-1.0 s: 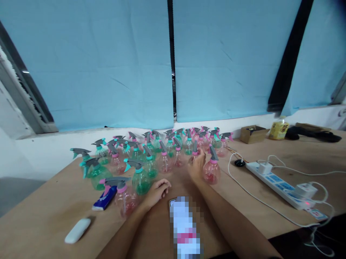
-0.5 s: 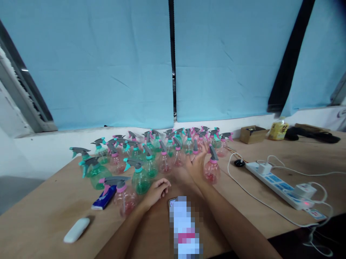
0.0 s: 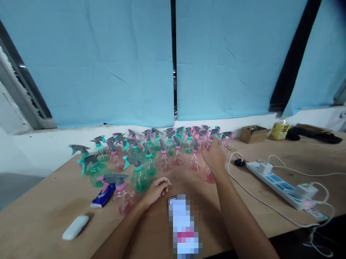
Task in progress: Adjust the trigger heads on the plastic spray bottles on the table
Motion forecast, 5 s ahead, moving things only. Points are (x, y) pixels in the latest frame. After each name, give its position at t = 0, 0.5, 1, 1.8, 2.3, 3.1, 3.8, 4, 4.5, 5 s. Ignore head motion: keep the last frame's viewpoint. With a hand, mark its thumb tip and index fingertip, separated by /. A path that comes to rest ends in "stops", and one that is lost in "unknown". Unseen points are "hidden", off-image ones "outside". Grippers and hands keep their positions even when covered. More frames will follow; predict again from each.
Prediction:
pink spray bottle: (210, 169) (192, 172) (178, 176) (175, 178) (175, 177) (175, 177) (175, 177) (175, 177) (175, 176) (188, 176)
right hand: (204, 145)/(211, 139) (188, 154)/(186, 147) (173, 161)/(172, 158) (170, 167)/(166, 168) (170, 167)/(168, 168) (170, 167)/(167, 167) (171, 167)/(168, 168) (171, 167)/(170, 168) (171, 167)/(170, 168) (183, 163)/(181, 158)

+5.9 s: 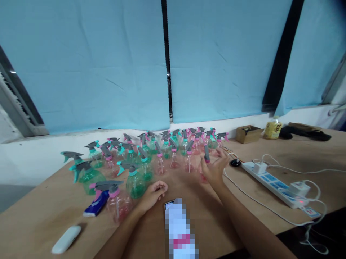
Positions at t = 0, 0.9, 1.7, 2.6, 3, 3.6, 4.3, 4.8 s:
pink spray bottle: (118, 204) (120, 204) (170, 171) (170, 181) stops
left hand: (167, 188)/(167, 190) (161, 191)/(160, 195) (162, 183)/(162, 185) (162, 181)/(159, 187) stops
right hand: (205, 158)/(216, 150) (119, 187)/(117, 183) (166, 152)/(169, 151) (165, 172)/(160, 171) (164, 172)/(158, 171) (165, 173)/(160, 173) (165, 173)/(159, 173) (164, 173)/(157, 173)

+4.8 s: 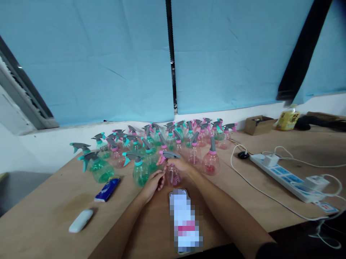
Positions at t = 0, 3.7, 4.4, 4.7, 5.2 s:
pink spray bottle: (173, 173) (128, 193) stops
green spray bottle: (141, 172) (169, 161) (172, 168) stops
left hand: (165, 172)/(163, 178) (172, 183)/(170, 190) (168, 179)/(168, 186) stops
right hand: (168, 164)/(161, 164) (168, 143)/(170, 143) (168, 157)/(162, 156) (169, 158)/(164, 158) (169, 159)/(163, 159)

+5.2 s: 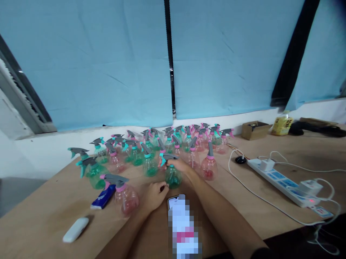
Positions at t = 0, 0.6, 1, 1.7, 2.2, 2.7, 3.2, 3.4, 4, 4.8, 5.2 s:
green spray bottle: (172, 174) (172, 175) (172, 175) (172, 176) (172, 176) (164, 175) (150, 177) (147, 177) (137, 179) stops
green spray bottle: (150, 165) (150, 165) (150, 165) (150, 165) (150, 165) (150, 165) (150, 165) (150, 165) (150, 165) (142, 166) (151, 168)
left hand: (167, 186)/(167, 194) (167, 187)/(168, 194) (167, 187)/(168, 195) (167, 187)/(167, 195) (166, 187)/(167, 195) (167, 187)/(166, 194) (170, 192)/(168, 200) (169, 192)/(167, 201) (170, 192)/(168, 201) (159, 177)/(161, 186) (163, 178)/(161, 189)
right hand: (167, 164)/(162, 164) (167, 165)/(162, 165) (167, 165)/(162, 165) (168, 166)/(161, 166) (167, 165)/(163, 165) (161, 167)/(160, 167) (150, 174)/(150, 166) (147, 175)/(149, 168) (149, 173)/(148, 174) (149, 161)/(145, 154) (159, 153)/(155, 152)

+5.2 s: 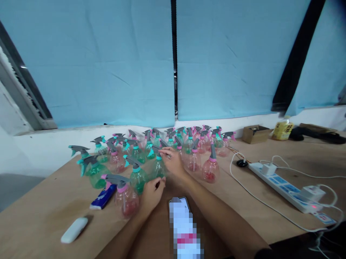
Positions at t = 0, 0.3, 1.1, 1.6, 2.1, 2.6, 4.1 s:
green spray bottle: (159, 168) (172, 171) (174, 177) (176, 175) (176, 177) (176, 177) (169, 173)
left hand: (165, 179)/(163, 190) (165, 180)/(163, 190) (166, 181)/(161, 193) (166, 187)/(166, 195) (167, 188)/(167, 195) (167, 188)/(167, 196) (169, 183)/(171, 189)
right hand: (161, 153)/(158, 152) (169, 154)/(170, 147) (166, 167)/(160, 166) (170, 165)/(162, 161) (170, 164)/(163, 163) (169, 166)/(163, 164) (166, 163)/(163, 158)

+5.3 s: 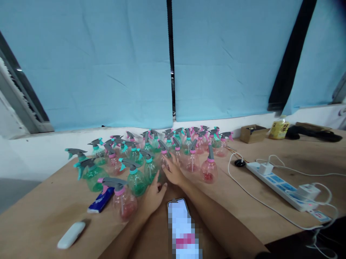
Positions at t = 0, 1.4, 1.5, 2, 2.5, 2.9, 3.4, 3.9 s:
pink spray bottle: (164, 160) (171, 172) (171, 173) (172, 178) stops
left hand: (165, 184)/(158, 171) (164, 184)/(162, 178) (164, 185)/(165, 183) (163, 188)/(165, 191) stops

